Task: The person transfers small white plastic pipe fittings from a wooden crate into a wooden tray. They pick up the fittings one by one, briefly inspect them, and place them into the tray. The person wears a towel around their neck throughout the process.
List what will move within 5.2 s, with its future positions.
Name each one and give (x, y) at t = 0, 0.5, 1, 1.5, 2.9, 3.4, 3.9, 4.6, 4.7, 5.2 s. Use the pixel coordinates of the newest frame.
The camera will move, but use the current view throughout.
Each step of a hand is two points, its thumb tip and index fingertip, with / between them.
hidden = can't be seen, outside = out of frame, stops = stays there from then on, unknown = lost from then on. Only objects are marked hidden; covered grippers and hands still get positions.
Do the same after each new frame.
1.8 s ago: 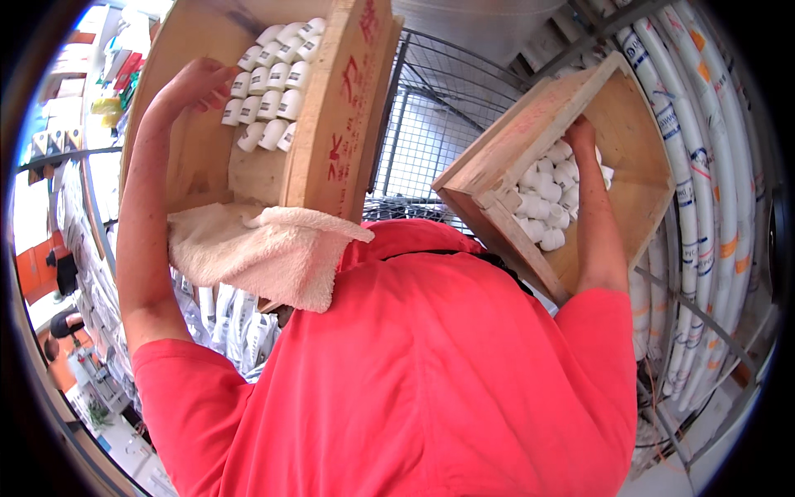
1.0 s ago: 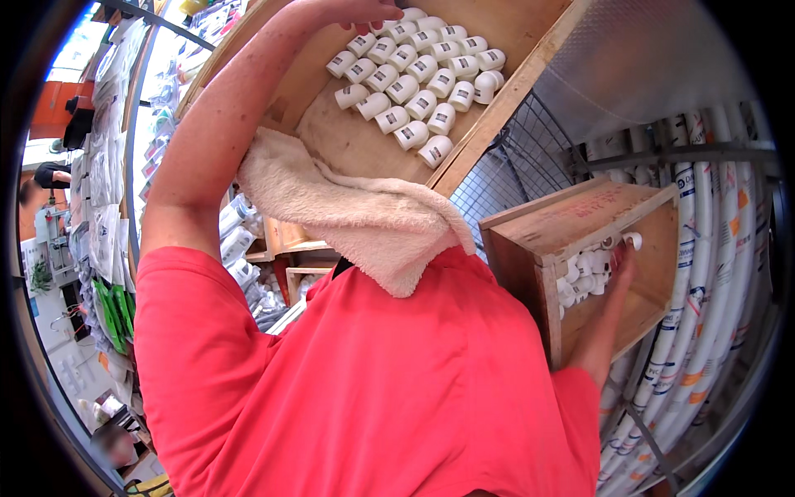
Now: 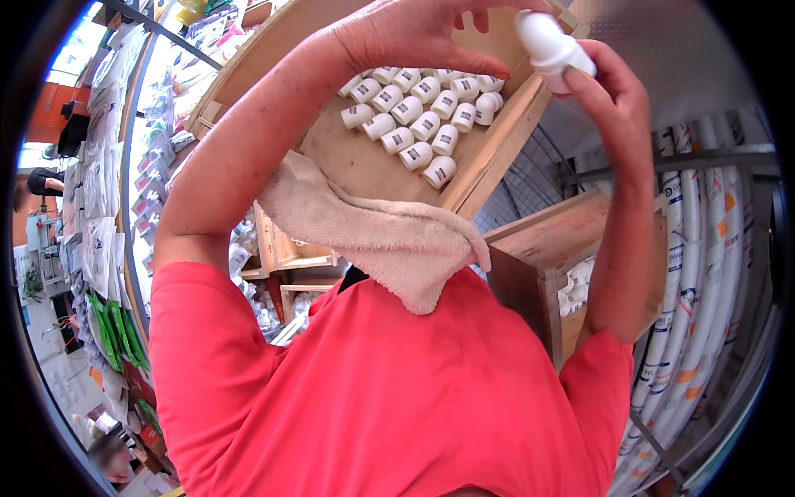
white plastic elbow fitting: (553, 50) (468, 18) (340, 68) (328, 97) (334, 109) stops
white plastic elbow fitting: hidden hidden hidden hidden hidden hidden hidden (603, 247) (605, 246) (618, 258)
left hand: (502, 74)/(547, 5) (448, 30)/(452, 1) (345, 78)/(335, 61) (330, 105)/(325, 88) (326, 118)/(316, 115) (386, 64)/(359, 68) (394, 46)/(380, 47) (390, 31)/(377, 40) (391, 29)/(379, 39) (414, 32)/(403, 36)
right hand: (565, 70)/(559, 50) outside/(476, 22) (471, 20)/(475, 26) (469, 23)/(477, 26) (471, 24)/(478, 26) (596, 54)/(583, 40) (657, 244)/(650, 237) (597, 241)/(606, 242) (598, 241)/(605, 243) (614, 252)/(620, 260)

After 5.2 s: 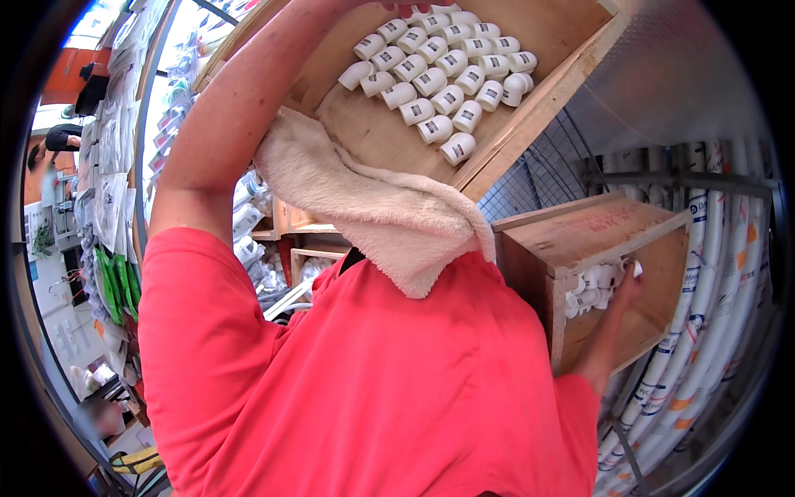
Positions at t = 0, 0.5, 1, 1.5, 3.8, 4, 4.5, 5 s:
white plastic elbow fitting: (634, 267) (712, 269) (611, 17) (500, 15) (410, 172) (431, 164) (436, 169) (435, 172)
left hand: (442, 1)/(430, 5) (505, 20)/(497, 27) outside/(527, 37) outside/(513, 21) (399, 190)/(385, 182) (422, 183)/(413, 182) (425, 187)/(418, 188) (399, 180)/(379, 174)
right hand: (631, 261)/(635, 269) (715, 269)/(721, 270) (595, 38)/outside (495, 30)/outside (486, 60)/(487, 18) (486, 60)/(485, 20) (484, 56)/(483, 23) (602, 65)/(603, 35)

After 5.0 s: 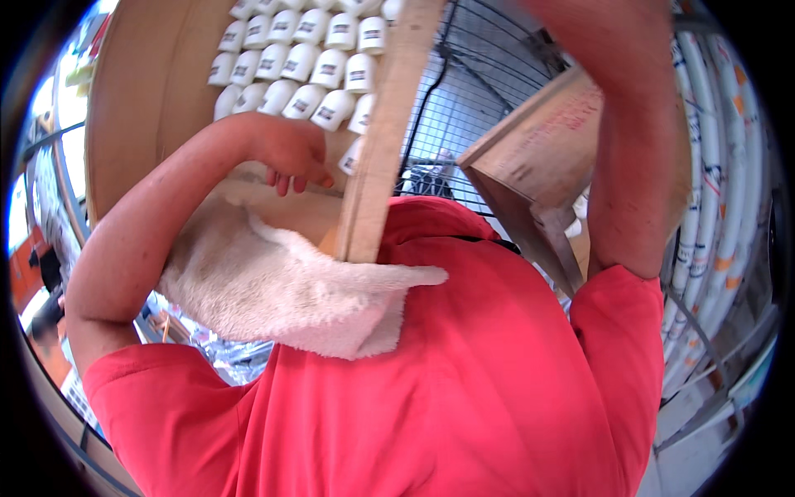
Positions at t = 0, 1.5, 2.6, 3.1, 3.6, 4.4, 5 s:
white plastic elbow fitting: hidden (617, 159) (678, 122) outside outside (309, 133) (313, 176)
left hand: (327, 183)/(308, 182) (310, 150)/(320, 147) (324, 67)/(294, 89) outside/(363, 34) outside/(351, 16) (299, 142)/(291, 119) (310, 193)/(289, 183)
right hand: outside (596, 159)/(609, 156) (670, 127)/(675, 125) (531, 17)/outside outside outside outside

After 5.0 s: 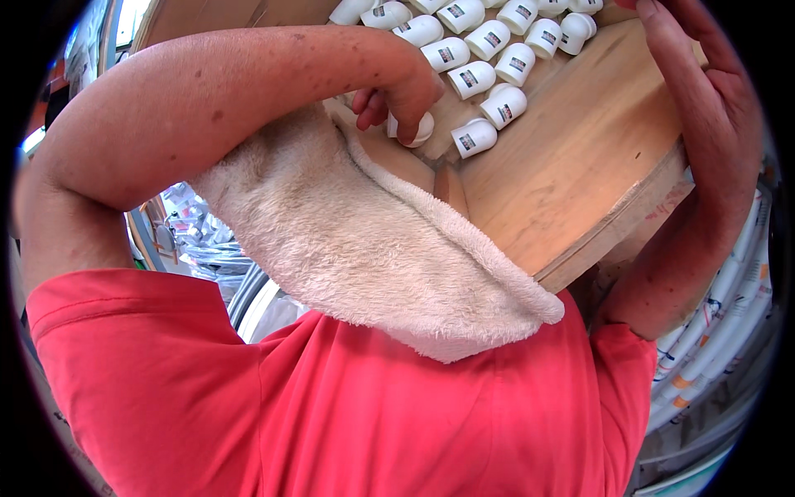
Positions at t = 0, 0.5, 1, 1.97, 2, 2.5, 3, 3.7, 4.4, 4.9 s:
white plastic elbow fitting: (411, 127) (408, 131) (429, 153) stops
white plastic elbow fitting: hidden hidden hidden hidden hidden hidden hidden (631, 241) (748, 230) hidden
left hand: (400, 143)/(379, 120) (391, 146)/(379, 128) (409, 163)/(400, 151) (405, 167)/(388, 141) (404, 166)/(385, 138) (417, 120)/(384, 99) (466, 45)/(444, 45) (500, 17)/(474, 14) (669, 109)/(670, 82) unknown

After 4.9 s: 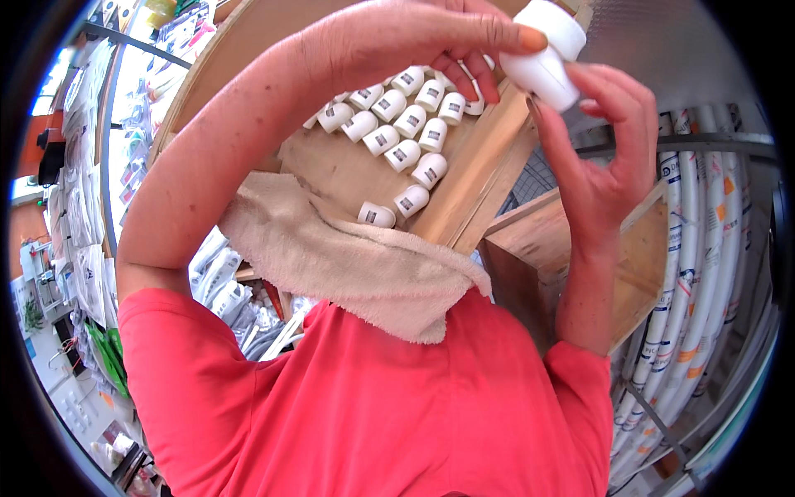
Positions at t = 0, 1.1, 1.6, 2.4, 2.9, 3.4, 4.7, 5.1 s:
white plastic elbow fitting: (544, 52) (363, 190) (366, 194) (368, 192) (385, 191) (388, 190) hidden (383, 190)
left hand: (537, 36)/(529, 68) (367, 194)/(346, 181) (364, 204)/(347, 192) (356, 198)/(347, 190) (368, 205)/(354, 197) (378, 205)/(366, 201) (387, 119)/(364, 122) (383, 89)/(366, 95)

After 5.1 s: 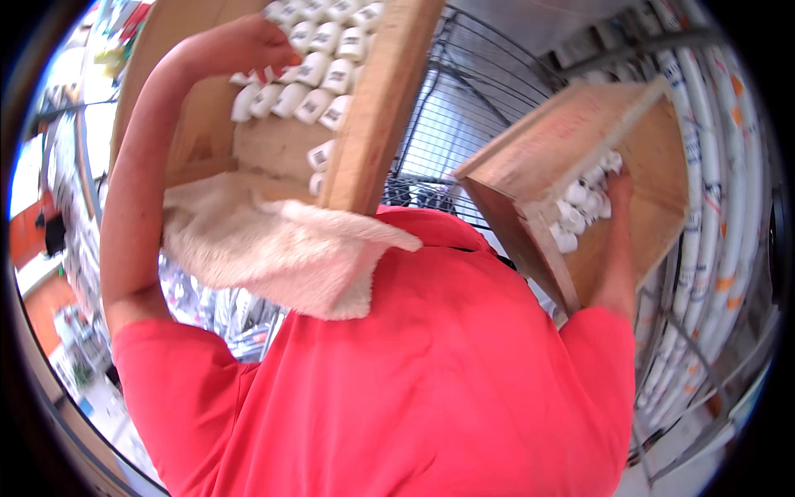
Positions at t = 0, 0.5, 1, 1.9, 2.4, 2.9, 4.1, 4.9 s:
white plastic elbow fitting: (611, 163) (620, 169) (636, 173) outside outside (308, 1) (306, 139) (316, 139)
left hand: (294, 58)/(284, 69) (306, 52)/(287, 65) (314, 41)/(302, 40) outside outside (287, 19)/(264, 23) (293, 155)/(279, 144) (299, 148)/(298, 146)
right hand: (609, 169)/(620, 162) (611, 166)/(625, 165) (629, 168)/(637, 172) outside outside (301, 20)/outside (291, 2)/outside (301, 2)/outside

